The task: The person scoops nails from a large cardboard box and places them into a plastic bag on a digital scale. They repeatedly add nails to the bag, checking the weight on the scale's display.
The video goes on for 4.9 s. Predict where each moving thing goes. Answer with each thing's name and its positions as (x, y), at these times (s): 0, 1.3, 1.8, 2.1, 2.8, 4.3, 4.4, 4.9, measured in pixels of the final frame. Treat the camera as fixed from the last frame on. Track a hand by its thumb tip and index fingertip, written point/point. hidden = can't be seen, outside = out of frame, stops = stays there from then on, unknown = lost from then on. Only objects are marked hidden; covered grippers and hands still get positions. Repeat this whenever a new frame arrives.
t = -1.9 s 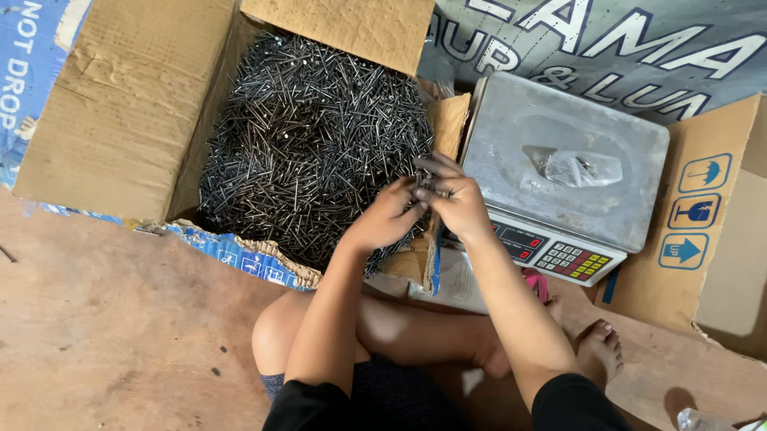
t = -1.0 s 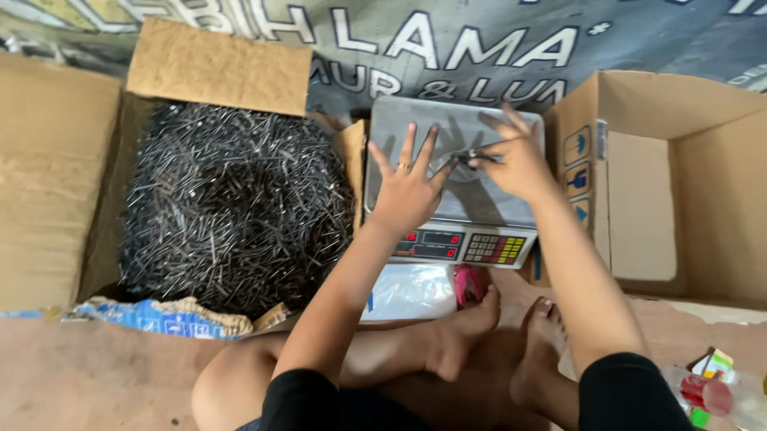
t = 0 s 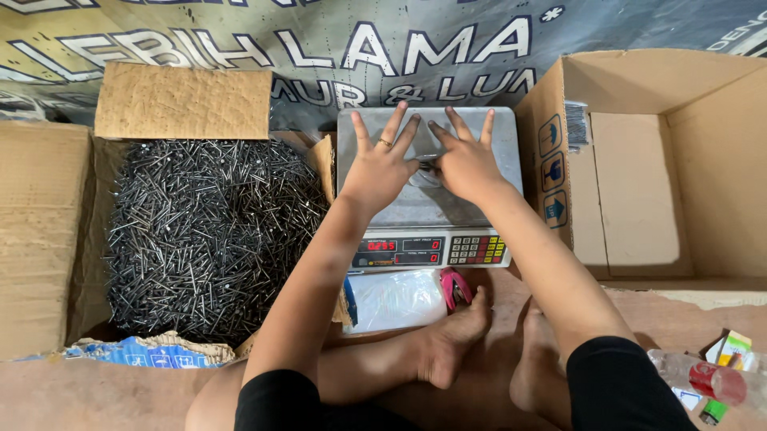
left hand: (404, 162)/(407, 166) (399, 187)/(409, 167) (248, 280)/(196, 230) (254, 275)/(204, 227) (260, 269)/(209, 225) (240, 254)/(239, 251) (221, 256)/(218, 252) (259, 254)/(258, 250)
right hand: (433, 175)/(433, 167) (444, 171)/(442, 161) (299, 260)/(290, 241) (289, 258)/(269, 240) (288, 261)/(271, 252) (279, 261)/(284, 250) (285, 251)/(290, 241) (280, 249)/(283, 241)

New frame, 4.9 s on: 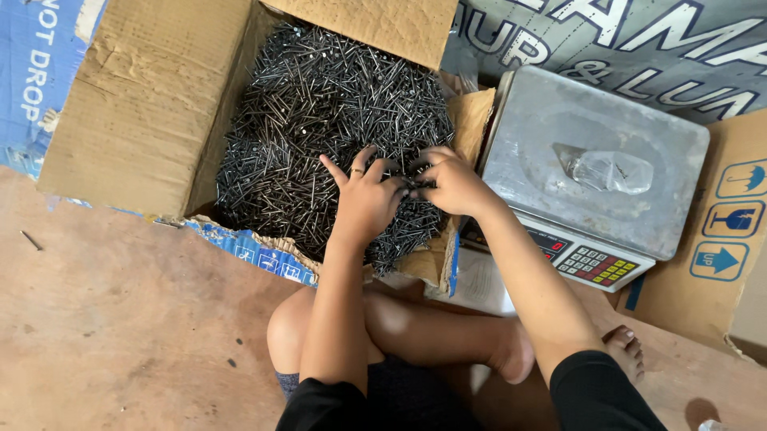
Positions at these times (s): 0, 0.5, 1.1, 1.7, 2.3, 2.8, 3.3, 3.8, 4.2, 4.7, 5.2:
bunch of dark nails: (415, 186) (422, 177) (418, 168) (429, 163) (432, 165) (420, 175) (415, 183) (423, 172) (420, 171) (428, 177) (422, 188)
left hand: (402, 193)/(401, 188) (407, 184)/(398, 169) (416, 186)/(410, 185) (411, 185)/(414, 182) (419, 193)/(423, 188) (414, 183)/(419, 195) (411, 193)/(410, 196) (422, 185)/(424, 181) (422, 190)/(420, 177) (429, 185)/(430, 203) (423, 201)/(429, 212)
right hand: (414, 194)/(416, 186) (409, 191)/(410, 186) (410, 167)/(411, 173) (413, 162)/(413, 155) (415, 168)/(415, 159) (407, 178)/(410, 172) (402, 187)/(402, 177) (415, 176)/(416, 165) (410, 177)/(410, 167) (429, 182)/(418, 174) (417, 200)/(417, 188)

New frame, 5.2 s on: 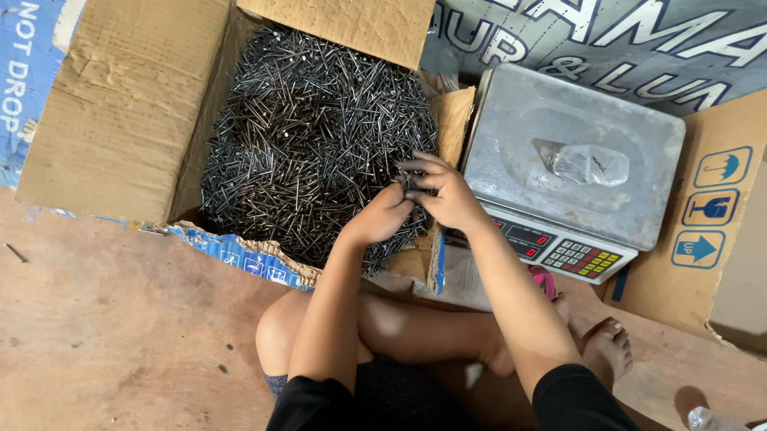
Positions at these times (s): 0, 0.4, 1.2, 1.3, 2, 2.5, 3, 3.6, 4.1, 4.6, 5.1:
bunch of dark nails: (409, 184) (397, 176) (402, 166) (405, 166) (590, 151) (607, 155) (601, 155) (601, 154) (605, 149) (595, 155) (587, 158)
left hand: (411, 197)/(417, 208) (403, 182)/(411, 179) (405, 161)/(409, 156) (408, 166)/(412, 163) (508, 210)/(503, 169) (589, 158)/(600, 154) (586, 150)/(595, 152) (593, 166)/(607, 154) (589, 154)/(585, 145) stops
right hand: (404, 196)/(403, 184) (402, 178)/(400, 170) (404, 174)/(407, 180) (406, 181)/(406, 182) (564, 163)/(575, 158) (597, 161)/(603, 158) (608, 166)/(605, 165) (609, 166)/(614, 158) (615, 169)/(622, 158) (600, 168)/(606, 155) (611, 158)/(610, 153)

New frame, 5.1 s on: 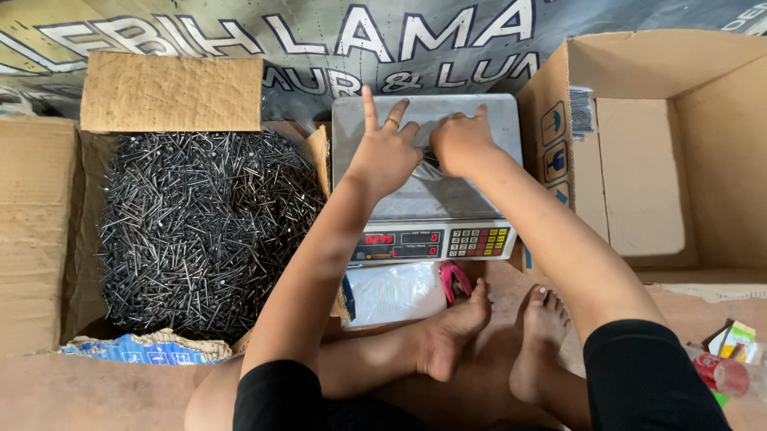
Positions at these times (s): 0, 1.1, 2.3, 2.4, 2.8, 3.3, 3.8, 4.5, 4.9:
small clear plastic bag: (427, 165) (426, 164) (426, 163) (427, 162) (428, 158) (447, 159) stops
left hand: (413, 156)/(412, 155) (403, 148)/(401, 160) (399, 152)/(408, 153) (398, 151)/(407, 153) (411, 155)/(408, 155) (248, 251)/(213, 214) stops
right hand: (446, 153)/(446, 148) (438, 164)/(431, 165) (438, 162)/(437, 156) (440, 160)/(441, 150) (444, 160)/(442, 156) (349, 214)/(340, 188) (268, 224)/(263, 190) (270, 227)/(261, 196) (272, 222)/(268, 200)

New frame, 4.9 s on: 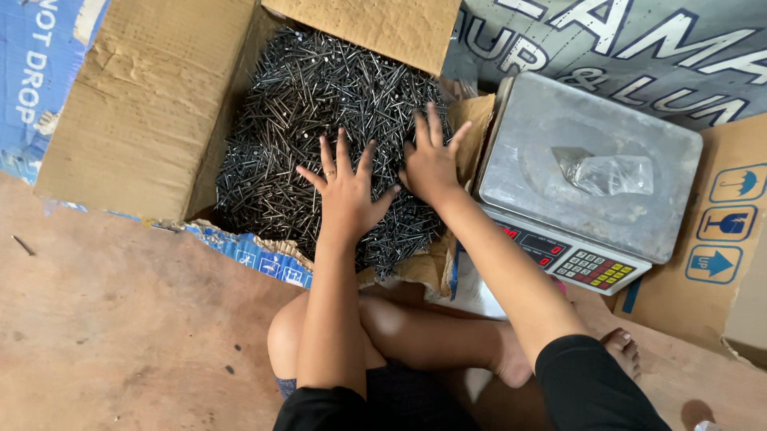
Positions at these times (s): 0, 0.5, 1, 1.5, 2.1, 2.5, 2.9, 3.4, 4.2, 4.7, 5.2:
left hand: (398, 192)/(373, 141) (396, 191)/(373, 144) (396, 188)/(375, 145) (398, 188)/(376, 147) (399, 188)/(378, 148) (398, 189)/(379, 148) (398, 189)/(379, 150) (399, 193)/(404, 163) (402, 174)/(388, 156) (420, 182)/(418, 167) (411, 177)/(410, 174)
right hand: (403, 172)/(408, 149) (416, 160)/(417, 149) (418, 181)/(420, 172) (420, 197)/(417, 172) (427, 198)/(423, 181) (413, 189)/(417, 176) (410, 184)/(410, 178) (412, 196)/(415, 185) (414, 185)/(413, 181) (405, 187)/(409, 190) (400, 194)/(402, 192)

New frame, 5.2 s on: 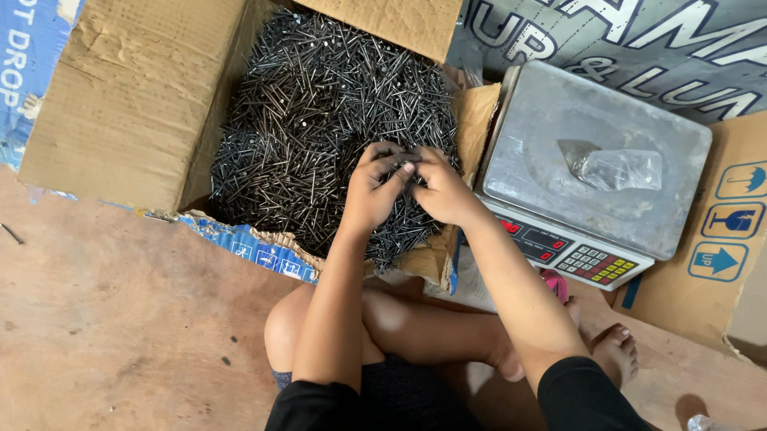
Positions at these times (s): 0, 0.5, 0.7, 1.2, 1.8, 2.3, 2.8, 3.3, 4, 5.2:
bunch of dark nails: (406, 165) (405, 167) (404, 169) (406, 166) (406, 166) (373, 152) (370, 153) (366, 162) (432, 180) (685, 158)
left hand: (412, 166)/(411, 163) (407, 164)/(407, 174) (408, 165)/(409, 169) (407, 166)/(408, 169) (417, 170)/(418, 164) (388, 146)/(376, 130) (383, 147)/(374, 128) (379, 154)/(374, 141) (431, 182)/(428, 172) (584, 218)/(609, 194)
right hand: (400, 184)/(401, 182) (397, 184)/(398, 182) (395, 186)/(392, 182) (405, 182)/(407, 173) (402, 188)/(400, 183) (421, 202)/(431, 196) (411, 199)/(417, 200) (422, 196)/(426, 193) (413, 193)/(415, 188) (663, 156)/(676, 153)

